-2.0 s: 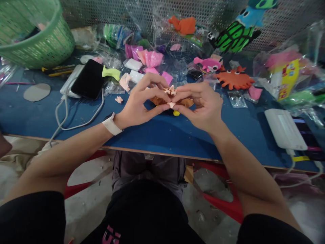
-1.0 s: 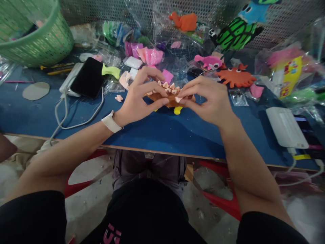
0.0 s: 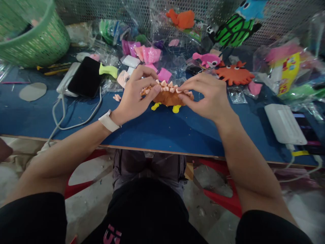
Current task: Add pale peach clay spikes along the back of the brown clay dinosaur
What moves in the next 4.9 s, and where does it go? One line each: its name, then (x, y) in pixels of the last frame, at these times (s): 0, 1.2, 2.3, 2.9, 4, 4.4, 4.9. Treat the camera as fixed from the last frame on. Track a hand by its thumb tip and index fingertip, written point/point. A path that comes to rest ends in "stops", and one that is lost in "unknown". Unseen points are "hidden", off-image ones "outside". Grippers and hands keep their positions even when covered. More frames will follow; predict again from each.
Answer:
left hand: (160, 88)/(157, 92) (160, 89)/(158, 92) (162, 90)/(159, 95) (162, 92)/(158, 96) (161, 92)/(158, 97) (162, 92)/(158, 97) (131, 66)/(131, 62)
right hand: (180, 95)/(175, 92) (180, 94)/(174, 93) (179, 90)/(174, 88) (185, 87)/(174, 93) (179, 90)/(176, 88) stops

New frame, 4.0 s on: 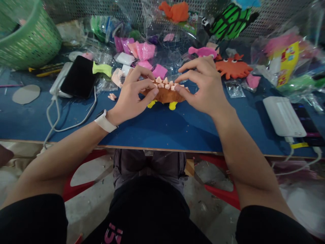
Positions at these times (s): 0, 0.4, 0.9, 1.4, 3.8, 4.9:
pale peach clay spike: (177, 86) (177, 87) (173, 87) (173, 86) (169, 83) (169, 83)
small peach clay scrap: (112, 97) (112, 97) hidden hidden hidden (120, 85)
left hand: (156, 89)/(153, 94) (156, 88)/(153, 94) (124, 62)/(124, 59) unknown
right hand: (175, 86)/(171, 83) (172, 88)/(171, 85) (173, 87)/(172, 86) (174, 88)/(173, 90) (155, 97)/(155, 96) (162, 98)/(157, 99)

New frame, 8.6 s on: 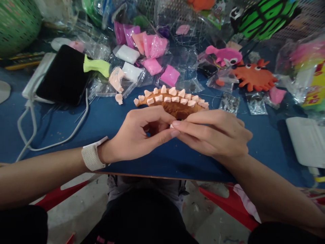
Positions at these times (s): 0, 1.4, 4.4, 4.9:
pale peach clay spike: (173, 126) (174, 126) (175, 123) (178, 134)
left hand: (187, 136)/(177, 133) (186, 135)/(180, 131) (180, 128)/(183, 127) (185, 140)/(179, 140)

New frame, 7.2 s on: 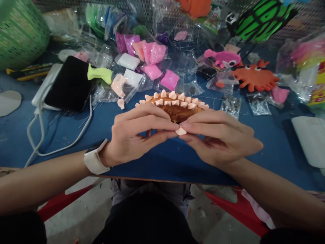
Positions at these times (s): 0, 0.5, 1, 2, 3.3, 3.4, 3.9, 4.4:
pale peach clay spike: (181, 131) (180, 132) (180, 131) (177, 136) (180, 142) (180, 142) (178, 141) (182, 139)
left hand: (175, 134)/(177, 130) (178, 136)/(180, 133) (184, 138)/(180, 135) (187, 144)/(181, 139) (188, 152)/(184, 146) (188, 152)/(183, 146) (190, 154)/(182, 146) (190, 153)/(182, 142)
right hand: (176, 133)/(179, 129) (173, 131)/(176, 129) (174, 131)/(177, 133) (175, 137)/(173, 141) (176, 145)/(181, 140) (176, 144)/(181, 141) (179, 141)/(178, 145) (177, 140)/(180, 142)

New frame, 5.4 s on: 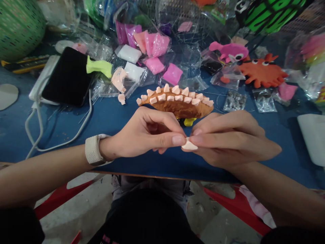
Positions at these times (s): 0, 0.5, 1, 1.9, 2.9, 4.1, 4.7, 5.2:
pale peach clay spike: (189, 145) (191, 144) (188, 147) (185, 139) (184, 133) (183, 133) (183, 136) (184, 137)
left hand: (197, 151)/(181, 148) (198, 151)/(180, 148) (197, 154)/(180, 146) (196, 157)/(188, 142) (194, 148)/(183, 137) (193, 148)/(185, 139) (195, 156)/(186, 143) (195, 153)/(190, 143)
right hand: (178, 138)/(186, 138) (181, 139)/(193, 137) (178, 141)/(184, 142) (181, 132)/(181, 140) (186, 136)/(184, 146) (181, 138)/(184, 138) (180, 133)/(179, 140) (184, 134)/(184, 134)

